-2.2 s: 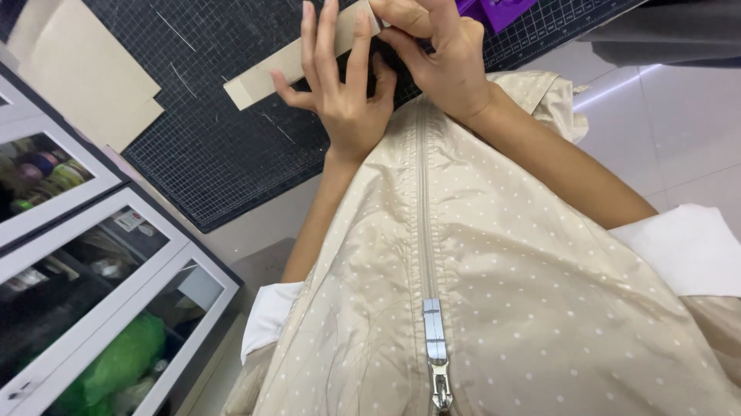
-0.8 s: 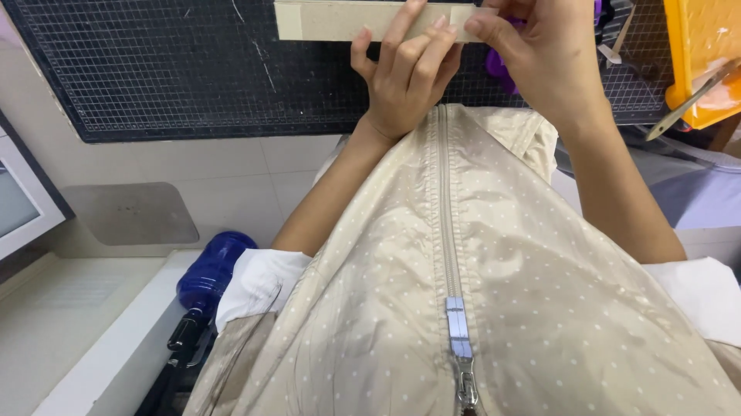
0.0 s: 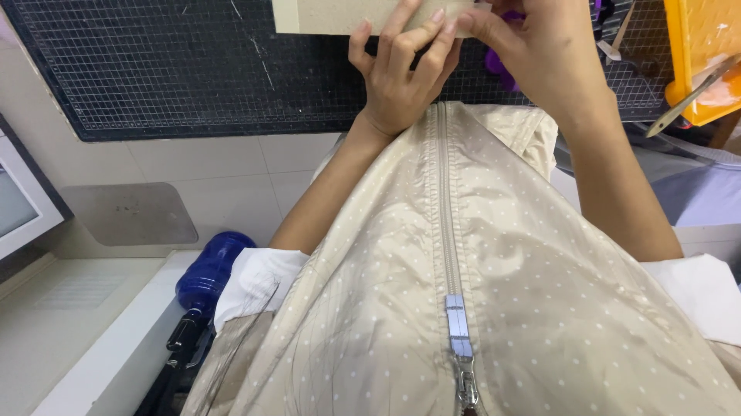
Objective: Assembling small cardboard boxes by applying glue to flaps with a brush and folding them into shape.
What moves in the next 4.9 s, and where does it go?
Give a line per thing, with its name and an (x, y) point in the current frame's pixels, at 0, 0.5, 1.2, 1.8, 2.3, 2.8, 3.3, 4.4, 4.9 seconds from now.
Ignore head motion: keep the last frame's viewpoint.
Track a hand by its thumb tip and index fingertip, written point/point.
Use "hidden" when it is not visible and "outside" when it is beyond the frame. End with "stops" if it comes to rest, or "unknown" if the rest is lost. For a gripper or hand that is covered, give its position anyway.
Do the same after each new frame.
shallow cardboard box lid: (370, 15) (373, 12) (371, 21) (383, 16) (384, 13) (366, 4) outside outside outside
left hand: (460, 25)/(451, 33) (458, 30)/(439, 40) (471, 12)/(462, 39) (484, 10)/(471, 37) (482, 13)/(476, 24) (475, 0)/(467, 9) (473, 0)/(448, 9) outside unknown
right hand: (456, 13)/(490, 17) (440, 3)/(490, 10) (494, 1)/(478, 46) (490, 6)/(481, 5) outside (459, 11)/outside (449, 2)/outside outside unknown

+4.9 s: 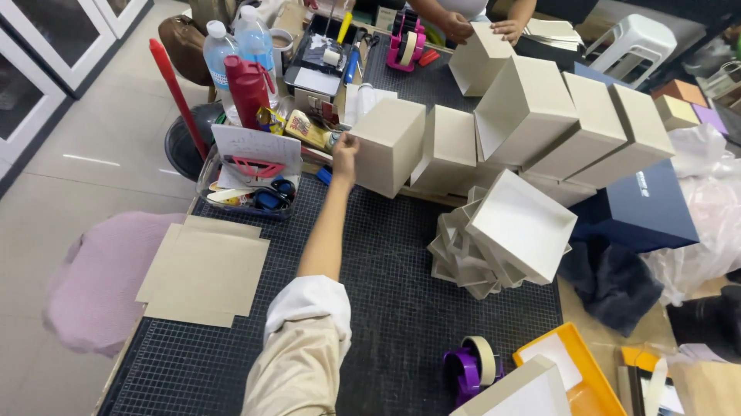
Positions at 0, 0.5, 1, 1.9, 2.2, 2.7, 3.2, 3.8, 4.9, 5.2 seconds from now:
shallow cardboard box lid: (465, 375) (445, 353) (423, 328) (405, 359) (408, 357) (412, 352) (411, 346) (410, 338) (409, 335) (411, 330)
deep cardboard box base: (386, 146) (381, 258) (389, 368) (387, 411) (385, 410) hidden hidden hidden hidden hidden
left hand: (360, 139)/(360, 138) (356, 250)/(369, 249) outside/(375, 385) (391, 403)/(366, 381) (393, 406)/(362, 388) (391, 412)/(371, 362) (390, 412)/(379, 365) (398, 303)/(393, 277) (388, 291)/(386, 283) (389, 283)/(391, 283)

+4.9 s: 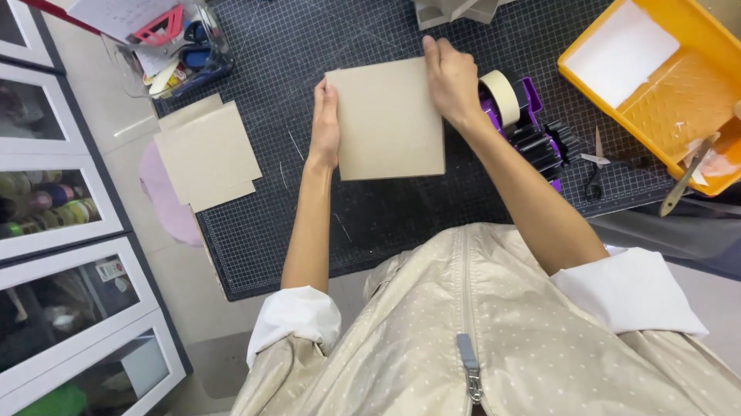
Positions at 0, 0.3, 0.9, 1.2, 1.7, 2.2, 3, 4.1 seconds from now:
shallow cardboard box lid: (387, 120) (389, 113) (379, 112) (387, 115) (382, 113) (381, 115) (367, 108) (344, 151)
left hand: (328, 85)/(336, 77) (326, 74)/(341, 73) (310, 146)/(323, 118) (317, 162)/(324, 123) (331, 154)/(325, 127) (335, 127)/(323, 109) (312, 82)/(318, 69) (323, 174)/(297, 158)
right hand: (425, 38)/(430, 69) (421, 26)/(436, 62) (468, 125)/(446, 108) (431, 174)/(464, 122) (445, 159)/(453, 126) (443, 119)/(438, 101) (402, 62)/(402, 50) (374, 107)/(365, 92)

